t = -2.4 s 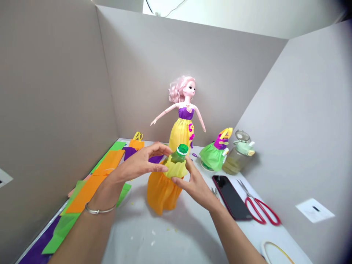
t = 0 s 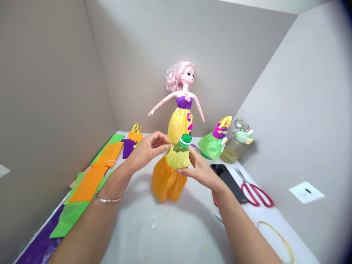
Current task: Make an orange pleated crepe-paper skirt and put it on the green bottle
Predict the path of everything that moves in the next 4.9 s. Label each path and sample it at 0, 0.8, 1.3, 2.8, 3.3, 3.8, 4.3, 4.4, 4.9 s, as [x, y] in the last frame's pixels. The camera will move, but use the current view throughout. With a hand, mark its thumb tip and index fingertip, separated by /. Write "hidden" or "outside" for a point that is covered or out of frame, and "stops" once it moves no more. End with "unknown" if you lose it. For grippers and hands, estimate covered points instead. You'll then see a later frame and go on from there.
green bottle in orange and yellow paper dress: [173, 169] [188, 180] [195, 163] [201, 154] [201, 156] [198, 156] [195, 160] [195, 160] [186, 173]
left hand: [171, 147]/[167, 146] [179, 166]/[178, 152] [175, 152]/[182, 149] [179, 181]/[180, 174] [180, 183]/[180, 178] [185, 188]/[186, 177] [189, 195]/[188, 186] [189, 204]/[187, 199] [169, 167]/[170, 153]
right hand: [176, 170]/[175, 145] [207, 169]/[190, 142] [214, 145]/[202, 136] [214, 145]/[213, 131] [214, 145]/[214, 130] [210, 146]/[210, 133] [206, 150]/[205, 134] [206, 150]/[205, 134] [192, 171]/[186, 145]

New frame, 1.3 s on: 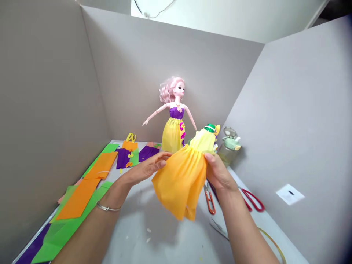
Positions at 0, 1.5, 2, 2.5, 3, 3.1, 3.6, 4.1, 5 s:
green bottle in orange and yellow paper dress: [187, 171] [191, 162] [190, 164] [188, 163] [185, 167] [186, 168] [178, 181] [177, 183] [188, 205]
left hand: [167, 161]/[175, 157] [173, 190]/[174, 183] [174, 192]/[174, 187] [179, 197]/[180, 186] [183, 203]/[182, 195] [183, 213]/[181, 208] [163, 176]/[164, 162] [177, 169]/[176, 163] [178, 169]/[181, 166]
right hand: [204, 153]/[193, 145] [203, 154]/[203, 140] [204, 153]/[203, 139] [200, 154]/[200, 142] [197, 158]/[196, 143] [197, 158]/[196, 143] [185, 179]/[178, 153] [190, 182]/[180, 152] [211, 152]/[204, 143]

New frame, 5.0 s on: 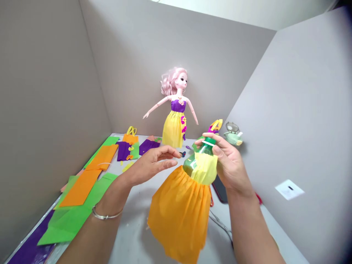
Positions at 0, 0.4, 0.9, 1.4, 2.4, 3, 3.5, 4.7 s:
green bottle in orange and yellow paper dress: [187, 197] [187, 196] [176, 159] [171, 158] [169, 161] stops
left hand: [178, 161]/[181, 158] [178, 165]/[187, 163] [172, 172]/[174, 147] [150, 170]/[151, 156] [175, 135]/[174, 124] [171, 132]/[174, 127] [161, 142]/[168, 141] [164, 144]/[165, 144]
right hand: [212, 145]/[205, 136] [212, 145]/[206, 136] [184, 125]/[184, 119] [178, 136]/[176, 126] [182, 185]/[189, 187] [188, 166]/[190, 169] [182, 148]/[179, 144] [179, 149]/[179, 149]

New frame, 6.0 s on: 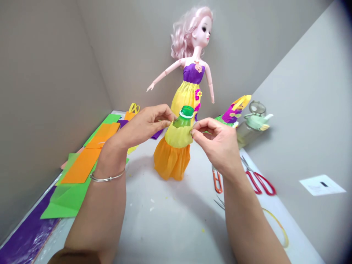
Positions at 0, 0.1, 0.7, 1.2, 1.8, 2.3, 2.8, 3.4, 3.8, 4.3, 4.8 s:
left hand: [174, 123]/[174, 125] [174, 123]/[174, 124] [173, 124]/[172, 126] [171, 125]/[173, 126] [186, 122]/[196, 112] [183, 120]/[192, 110] [184, 120]/[193, 110] [184, 120]/[193, 110] [186, 120]/[192, 111] [185, 119]/[188, 111] [182, 117]/[174, 115]
right hand: [194, 133]/[194, 134] [193, 133]/[194, 134] [194, 133]/[194, 133] [191, 136]/[190, 138] [192, 137]/[191, 140] [192, 136]/[188, 136] [191, 136]/[189, 139] [192, 138]/[190, 138] [190, 137]/[191, 133] [194, 129]/[196, 128] [180, 123]/[181, 105]

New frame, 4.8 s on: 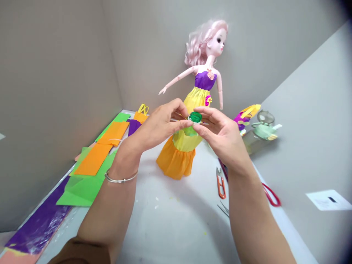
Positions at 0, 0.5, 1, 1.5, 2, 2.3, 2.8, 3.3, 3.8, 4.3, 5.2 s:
left hand: [196, 122]/[188, 119] [177, 132]/[181, 133] [176, 131]/[177, 135] [172, 134]/[180, 131] [176, 134]/[182, 134] [176, 133]/[184, 136] [176, 134]/[183, 139] [174, 134]/[179, 139] [178, 133]/[184, 140] [178, 133]/[184, 137] [177, 134]/[180, 137]
right hand: [193, 127]/[195, 111] [195, 124]/[196, 113] [194, 124]/[196, 112] [195, 124]/[198, 112] [196, 124]/[199, 113] [197, 123]/[201, 112] [196, 124]/[200, 112] [196, 124]/[200, 113] [198, 123]/[203, 112] [197, 123]/[202, 112] [194, 125]/[200, 113]

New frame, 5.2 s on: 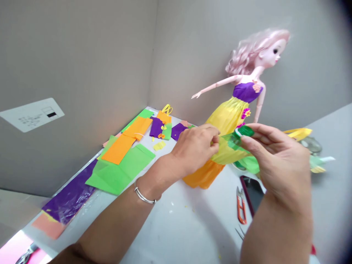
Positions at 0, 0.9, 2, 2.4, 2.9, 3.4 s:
left hand: [212, 143]/[216, 147] [211, 144]/[217, 145] [212, 145]/[215, 147] [209, 142]/[214, 145] [207, 144]/[217, 145] [212, 144]/[217, 139]

